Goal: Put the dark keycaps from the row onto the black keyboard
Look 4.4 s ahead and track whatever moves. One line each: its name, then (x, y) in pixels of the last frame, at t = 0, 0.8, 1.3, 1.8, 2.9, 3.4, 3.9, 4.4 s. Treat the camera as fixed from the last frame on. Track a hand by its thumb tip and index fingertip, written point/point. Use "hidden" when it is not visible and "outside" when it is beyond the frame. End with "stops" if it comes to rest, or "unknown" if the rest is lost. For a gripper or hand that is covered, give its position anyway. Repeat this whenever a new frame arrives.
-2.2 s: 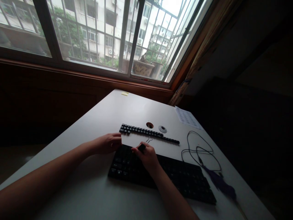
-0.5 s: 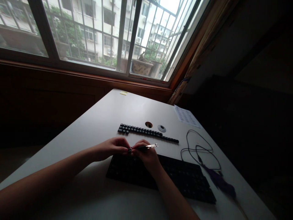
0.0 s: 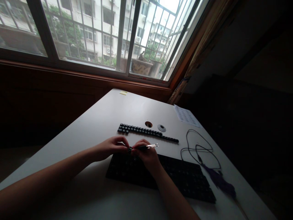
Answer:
wire keycap puller: (144, 147) (144, 147) (145, 147) (146, 146) (144, 139) (140, 139) (137, 139) (134, 139)
dark keycap: (130, 149) (129, 149) (129, 149) (127, 144) (136, 139) (132, 133) stops
left hand: (128, 149)/(129, 147) (128, 152)/(129, 146) (127, 149)/(124, 143) (125, 143)/(120, 139) (120, 134)/(120, 134) (114, 133)/(116, 131) (114, 133)/(116, 132) (114, 136)/(121, 129)
right hand: (134, 152)/(134, 149) (134, 151)/(134, 149) (135, 150)/(135, 149) (138, 147)/(138, 150) (136, 140)/(137, 138) (132, 134)/(132, 131) (133, 132)/(133, 130) (137, 139)/(131, 133)

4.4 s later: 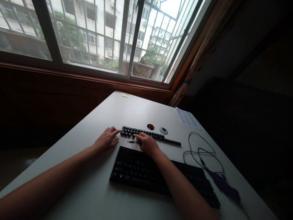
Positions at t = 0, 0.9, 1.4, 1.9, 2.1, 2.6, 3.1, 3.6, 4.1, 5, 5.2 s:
wire keycap puller: (136, 142) (135, 141) (134, 142) (134, 141) (133, 141) (133, 141) (136, 141) (136, 142) (131, 139) (129, 142) (132, 139)
right hand: (140, 142)/(134, 135) (138, 141)/(132, 135) (136, 142)/(130, 133) (136, 141)/(131, 133) (136, 141)/(130, 132) (135, 141)/(130, 132) (138, 141)/(133, 133) (138, 142)/(133, 134) (134, 139)/(129, 132) (134, 141)/(126, 134) (137, 139)/(129, 131)

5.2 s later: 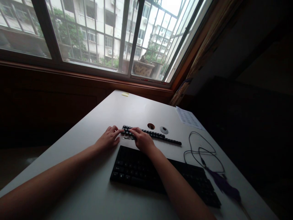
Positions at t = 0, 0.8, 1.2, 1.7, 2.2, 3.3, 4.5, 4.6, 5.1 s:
wire keycap puller: (132, 138) (136, 141) (136, 142) (136, 141) (153, 132) (145, 158) (153, 155) (153, 155) (153, 158)
left hand: (119, 138)/(124, 131) (118, 138)/(126, 133) (118, 138)/(126, 133) (118, 138)/(126, 132) (119, 138)/(126, 130) (125, 146)/(131, 147) (136, 155)/(139, 150) stops
right hand: (137, 139)/(130, 130) (141, 142)/(133, 134) (140, 142)/(133, 135) (140, 142)/(132, 133) (150, 131)/(148, 135) (137, 161)/(138, 161) (146, 156)/(143, 156) (145, 157)/(143, 156) (142, 161)/(141, 157)

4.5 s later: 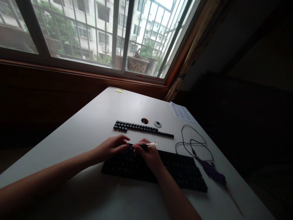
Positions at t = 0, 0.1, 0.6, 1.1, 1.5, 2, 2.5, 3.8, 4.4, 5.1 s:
wire keycap puller: (144, 146) (143, 146) (143, 149) (144, 149) (150, 144) (144, 155) (139, 162) hidden (136, 136) (133, 136)
dark keycap: (130, 148) (130, 148) (128, 151) (128, 152) (125, 147) (129, 145) (127, 150) (129, 130) stops
left hand: (127, 147)/(130, 142) (128, 148)/(130, 143) (128, 149)/(130, 141) (127, 152)/(128, 146) (126, 145)/(125, 142) (125, 146)/(124, 145) (125, 150)/(125, 150) (111, 130)/(111, 126) (110, 130)/(111, 127) (111, 134)/(119, 130)
right hand: (136, 147)/(134, 148) (136, 148)/(133, 148) (133, 152)/(131, 149) (133, 153)/(132, 149) (142, 144)/(140, 149) (136, 149)/(133, 144) (131, 154)/(128, 150) (130, 131)/(130, 129) (134, 134)/(129, 130) (133, 136)/(128, 130)

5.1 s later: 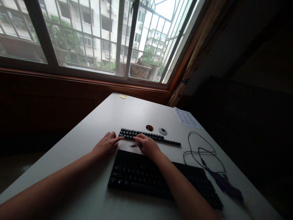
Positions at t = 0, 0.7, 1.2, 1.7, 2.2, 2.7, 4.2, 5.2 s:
left hand: (116, 143)/(124, 138) (119, 145)/(126, 140) (119, 145)/(126, 140) (119, 144)/(126, 140) (119, 145)/(126, 141) (116, 138)/(117, 136) (116, 140)/(119, 138) (117, 140)/(119, 138)

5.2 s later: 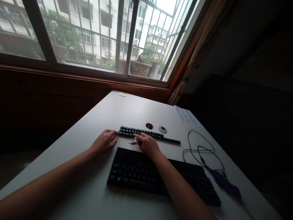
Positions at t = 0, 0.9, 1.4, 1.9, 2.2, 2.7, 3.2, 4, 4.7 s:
wire keycap puller: (139, 143) (154, 144) (150, 155) (147, 158) (155, 153) (153, 154) (150, 155) (147, 158) (152, 155)
dark keycap: hidden hidden hidden hidden (145, 162) (142, 162) (137, 161) (135, 162) (135, 161)
left hand: (117, 138)/(119, 136) (116, 138)/(116, 136) (122, 147)/(125, 148) (125, 158)/(130, 157) (125, 158)/(130, 158) (128, 154)/(132, 155) (134, 163)/(137, 157) (134, 162)/(136, 154) (131, 166)/(136, 152)
right hand: (138, 140)/(134, 135) (154, 142)/(149, 144) (145, 158)/(143, 160) (141, 164)/(141, 164) (147, 158)/(146, 160) (145, 159)/(145, 160) (142, 161)/(141, 159) (138, 164)/(137, 160) (143, 159)/(142, 158)

